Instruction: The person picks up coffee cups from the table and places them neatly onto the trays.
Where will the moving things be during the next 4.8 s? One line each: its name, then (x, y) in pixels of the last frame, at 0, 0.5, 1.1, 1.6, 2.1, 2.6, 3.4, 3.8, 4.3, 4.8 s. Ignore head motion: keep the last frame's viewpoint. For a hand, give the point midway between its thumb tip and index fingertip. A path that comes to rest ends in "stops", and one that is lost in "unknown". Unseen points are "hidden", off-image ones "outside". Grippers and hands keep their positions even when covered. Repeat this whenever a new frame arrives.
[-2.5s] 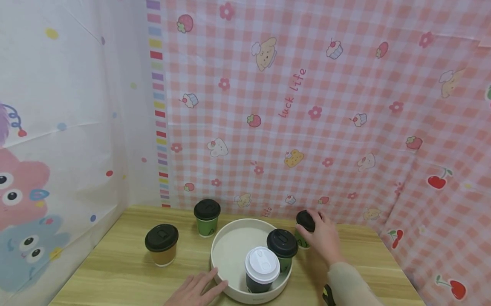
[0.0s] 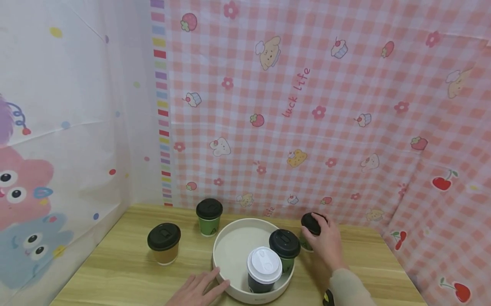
green paper cup with black lid: (311, 230) (321, 241) (320, 252) (321, 259) (322, 273) (321, 282) (314, 280) (306, 273) (284, 261) (267, 262)
dark paper cup with white lid: (264, 270) (264, 270) (264, 270) (264, 270) (270, 269) (278, 266) (284, 255) stops
green paper cup with black lid: (285, 250) (285, 250) (285, 250) (285, 250) (283, 245) (281, 237) (272, 230) stops
left hand: (229, 293) (229, 293) (230, 294) (231, 295) (231, 294) (240, 302) outside (239, 295) (230, 293) (231, 294)
right hand: (303, 217) (312, 226) (311, 239) (310, 244) (311, 257) (309, 265) (302, 266) (296, 261) (275, 251) (258, 251)

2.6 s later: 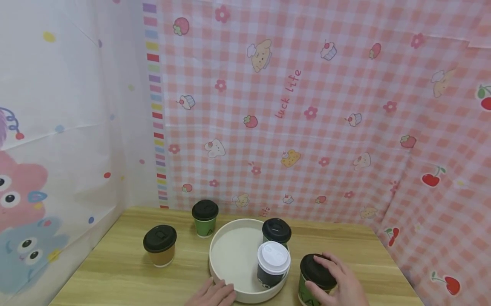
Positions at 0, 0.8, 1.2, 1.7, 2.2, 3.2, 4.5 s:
green paper cup with black lid: (315, 279) (308, 277) (301, 270) (279, 259) (262, 260) (252, 267) (252, 269)
dark paper cup with white lid: (272, 264) (278, 253) stops
green paper cup with black lid: (276, 236) (267, 229) stops
left hand: (237, 301) outside (235, 295) (227, 293) stops
right hand: (303, 263) (297, 263) (290, 258) (270, 250) (253, 250) (242, 257) (244, 262)

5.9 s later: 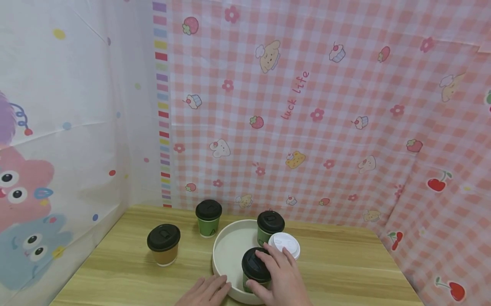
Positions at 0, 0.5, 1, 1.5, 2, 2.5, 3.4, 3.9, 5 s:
green paper cup with black lid: (257, 270) (257, 270) (259, 271) (259, 271) (259, 271) (259, 271) (264, 271) (269, 270) (272, 268)
dark paper cup with white lid: (283, 252) (283, 252) (283, 252) (283, 252) (283, 252) (283, 252) (284, 250) (284, 245) (282, 242)
green paper cup with black lid: (269, 229) (269, 229) (269, 229) (269, 229) (269, 229) (269, 229) (266, 227) (263, 226) (259, 225)
left hand: (232, 295) (233, 294) (233, 294) (233, 294) (233, 294) (233, 295) (205, 280) (179, 258) (174, 238)
right hand: (250, 261) (251, 262) (274, 270) (275, 285) (273, 290) (271, 293) (277, 283) (281, 278) (280, 279)

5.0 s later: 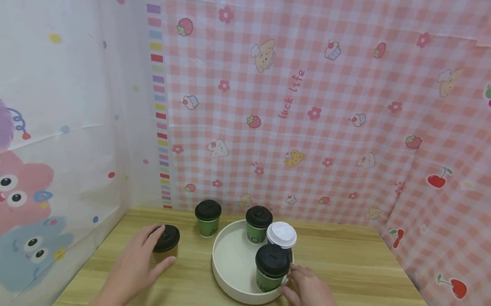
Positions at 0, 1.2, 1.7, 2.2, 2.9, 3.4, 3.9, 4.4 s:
brown paper cup with black lid: (164, 245) (166, 245) (166, 245) (166, 245) (167, 245) (166, 248) (177, 244) (189, 244)
left hand: (172, 238) (181, 235) (179, 233) (179, 233) (179, 234) (177, 235) (186, 232) (198, 234)

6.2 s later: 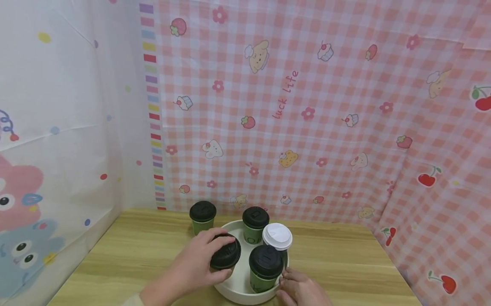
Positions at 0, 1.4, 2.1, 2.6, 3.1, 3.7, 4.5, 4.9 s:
brown paper cup with black lid: (224, 257) (233, 264) (234, 267) stops
left hand: (232, 249) (240, 253) (240, 257) (240, 258) (240, 258) (240, 260) (224, 265) (212, 270)

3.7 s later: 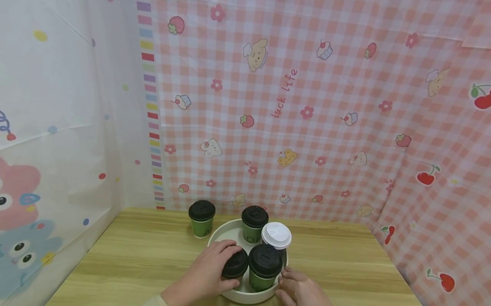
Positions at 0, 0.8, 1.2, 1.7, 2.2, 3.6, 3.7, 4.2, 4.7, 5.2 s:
green paper cup with black lid: (265, 268) (265, 268) (269, 265) (273, 260) (275, 257) (278, 250) stops
brown paper cup with black lid: (234, 269) (232, 268) (235, 269) (242, 271) (247, 272) (256, 271) stops
dark paper cup with white lid: (276, 242) (276, 242) (274, 237) (270, 233) (268, 230) (262, 226) stops
green paper cup with black lid: (254, 224) (254, 224) (249, 223) (243, 223) (241, 224) (235, 225) stops
left hand: (239, 259) (223, 264) (211, 269) (202, 267) (199, 259) (210, 206) stops
right hand: (274, 281) (275, 278) (275, 277) (275, 268) (277, 262) (276, 278) stops

